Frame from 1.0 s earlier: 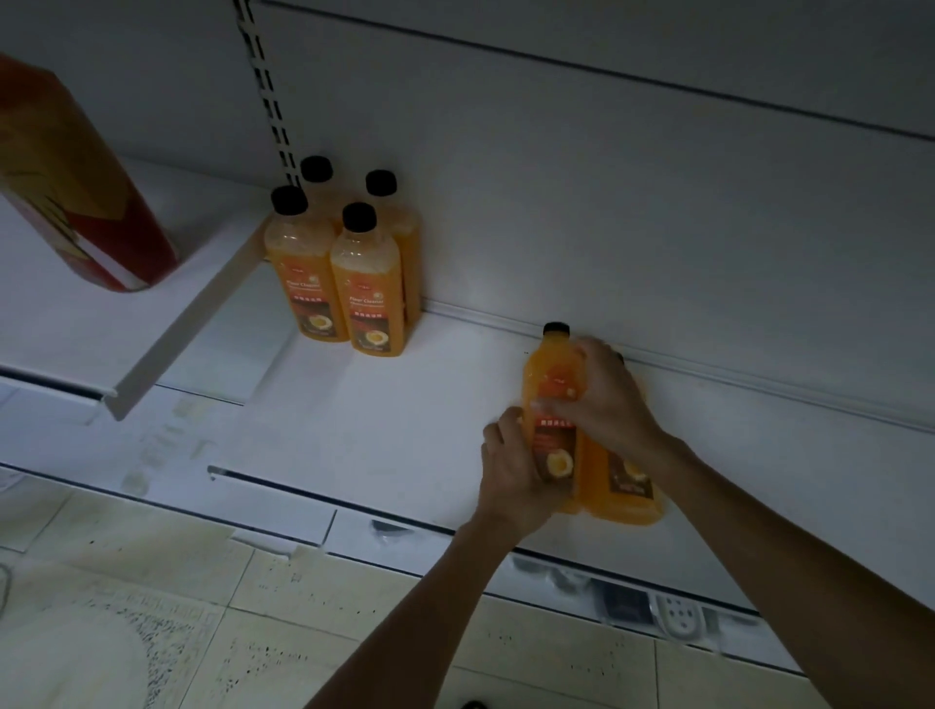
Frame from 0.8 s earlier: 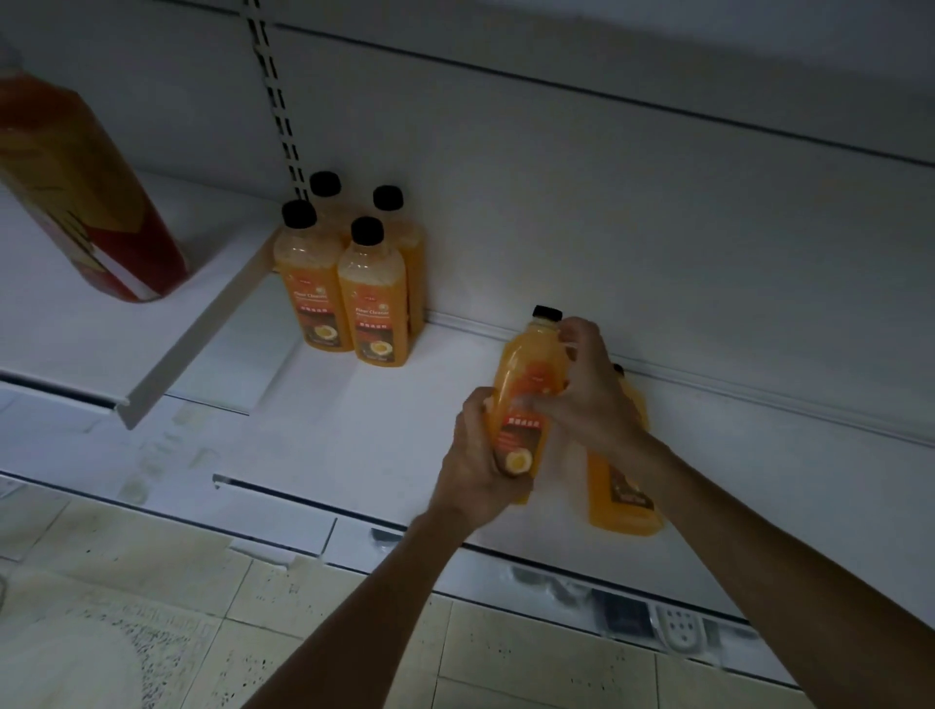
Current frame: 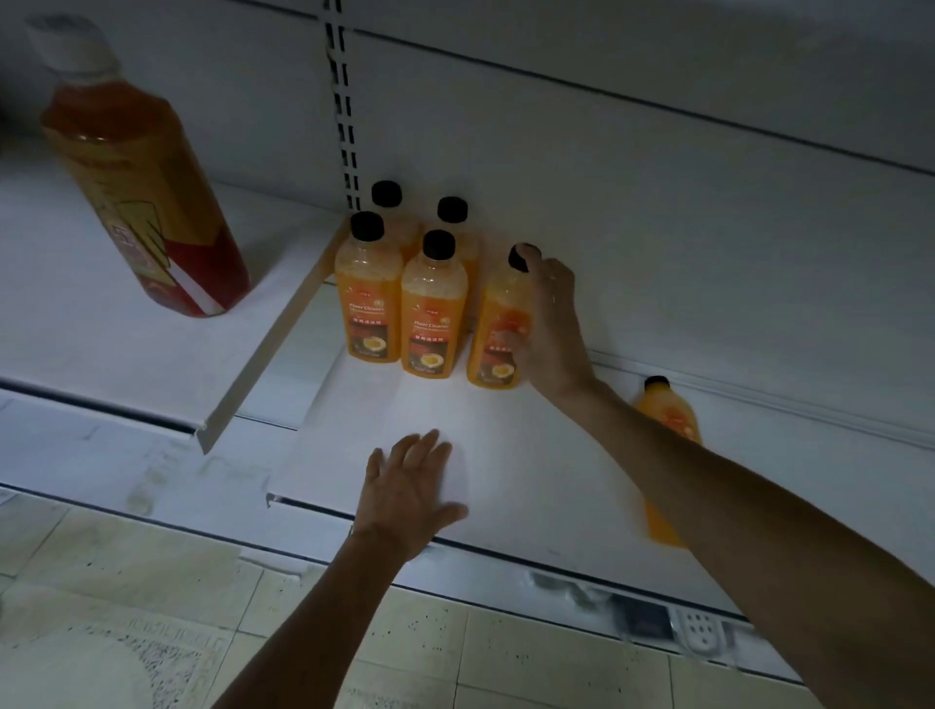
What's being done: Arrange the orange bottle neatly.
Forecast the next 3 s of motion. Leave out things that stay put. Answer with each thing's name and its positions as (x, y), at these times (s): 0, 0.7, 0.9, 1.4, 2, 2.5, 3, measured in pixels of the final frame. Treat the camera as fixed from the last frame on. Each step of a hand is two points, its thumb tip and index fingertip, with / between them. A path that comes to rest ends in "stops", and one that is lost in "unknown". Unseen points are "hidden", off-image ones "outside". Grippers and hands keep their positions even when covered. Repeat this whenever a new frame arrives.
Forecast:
orange juice bottle with black cap: (503, 323) (499, 298) stops
orange juice bottle with black cap: (671, 456) (671, 456) (671, 456) (634, 487) (552, 424) (502, 386) (494, 319)
left hand: (469, 494)/(447, 428) (470, 493)/(474, 433) (560, 483)/(545, 437) (676, 549)/(604, 479) (580, 495)/(531, 409) (519, 443)/(465, 398) (474, 477)/(448, 422)
right hand: (503, 331)/(521, 250) (514, 308)/(531, 213) (620, 355)/(650, 287) (616, 448)/(644, 402) (538, 416)/(580, 342) (491, 390)/(526, 317) (488, 323)/(521, 258)

